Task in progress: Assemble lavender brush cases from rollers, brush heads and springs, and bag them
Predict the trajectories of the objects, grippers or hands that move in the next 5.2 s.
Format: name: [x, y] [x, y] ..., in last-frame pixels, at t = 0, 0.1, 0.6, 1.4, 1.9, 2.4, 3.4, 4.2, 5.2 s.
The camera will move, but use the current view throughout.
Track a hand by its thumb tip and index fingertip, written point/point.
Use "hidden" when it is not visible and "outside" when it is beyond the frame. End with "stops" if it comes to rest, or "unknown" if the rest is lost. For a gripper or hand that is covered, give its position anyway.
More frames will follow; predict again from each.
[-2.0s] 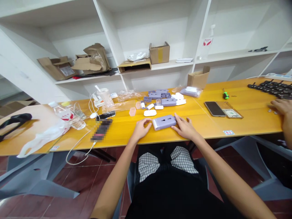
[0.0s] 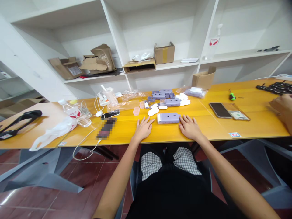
lavender brush case body: [168, 118] [168, 118] [168, 118] [169, 118] [171, 119] [173, 121] [173, 127] [171, 126] [170, 128]
white oval lid: [153, 111] [153, 111] [153, 111] [153, 111] [156, 112] [177, 120] [184, 111] [175, 120] [173, 122]
left hand: [151, 125]/[154, 119] [152, 125]/[154, 120] [152, 125]/[155, 120] [152, 119]/[151, 108] [153, 111]/[151, 110] [173, 117]/[170, 117] [165, 134]/[167, 122] [167, 129]/[165, 117] [165, 126]/[165, 121]
right hand: [180, 124]/[179, 117] [180, 124]/[179, 118] [179, 125]/[179, 119] [179, 124]/[178, 112] [179, 125]/[180, 111] [177, 126]/[180, 111] [184, 117]/[186, 109] [178, 123]/[176, 117] [175, 130]/[173, 119]

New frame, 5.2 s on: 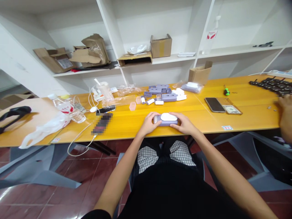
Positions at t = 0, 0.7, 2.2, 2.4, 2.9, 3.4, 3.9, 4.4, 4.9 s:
right hand: [171, 124]/[169, 114] [173, 121]/[173, 111] [175, 117]/[177, 112] [174, 118]/[175, 111] [175, 118]/[175, 112] [174, 117]/[174, 112] [175, 117]/[176, 111] stops

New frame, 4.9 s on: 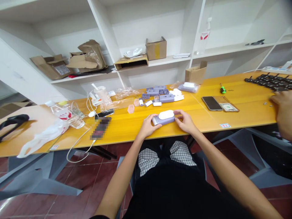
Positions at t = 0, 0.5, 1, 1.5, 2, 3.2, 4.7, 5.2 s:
white oval lid: [166, 114] [168, 117] [170, 119] [168, 119] [166, 117] [160, 117] [163, 116] [163, 113]
left hand: [161, 125]/[159, 116] [162, 128]/[160, 117] [163, 130]/[160, 121] [163, 130]/[161, 118] [162, 127]/[161, 117] [161, 122]/[157, 112] [167, 118]/[161, 104] [159, 119]/[154, 111]
right hand: [175, 119]/[173, 112] [174, 117]/[172, 114] [176, 117]/[175, 116] [174, 118]/[172, 118] [176, 116]/[175, 115] [171, 123]/[169, 117] [170, 123]/[174, 122] [171, 121]/[170, 119]

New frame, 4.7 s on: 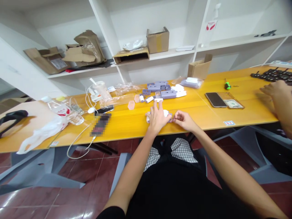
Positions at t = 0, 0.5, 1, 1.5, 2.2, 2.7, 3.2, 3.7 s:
lavender brush case body: [160, 117] [163, 114] [162, 110] stops
white oval lid: [164, 113] [164, 110] [163, 106] stops
left hand: [169, 115]/[163, 100] [159, 116]/[154, 107] [150, 117]/[149, 110] [152, 118]/[150, 112] [153, 119]/[151, 113] [152, 119]/[152, 111] [152, 119]/[149, 107] [152, 119]/[151, 108]
right hand: [172, 120]/[176, 119] [172, 118]/[172, 115] [175, 118]/[173, 114] [174, 117]/[175, 110] stops

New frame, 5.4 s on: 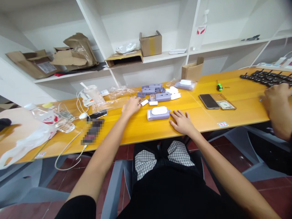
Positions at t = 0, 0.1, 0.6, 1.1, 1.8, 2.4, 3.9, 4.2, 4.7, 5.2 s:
small lavender plate: hidden hidden hidden hidden hidden [161, 107] [167, 119] [167, 120] [166, 123] [167, 128]
thin metal spring: hidden hidden hidden [136, 100] [131, 115] [134, 114] [185, 109] [179, 114] [179, 112] [172, 114]

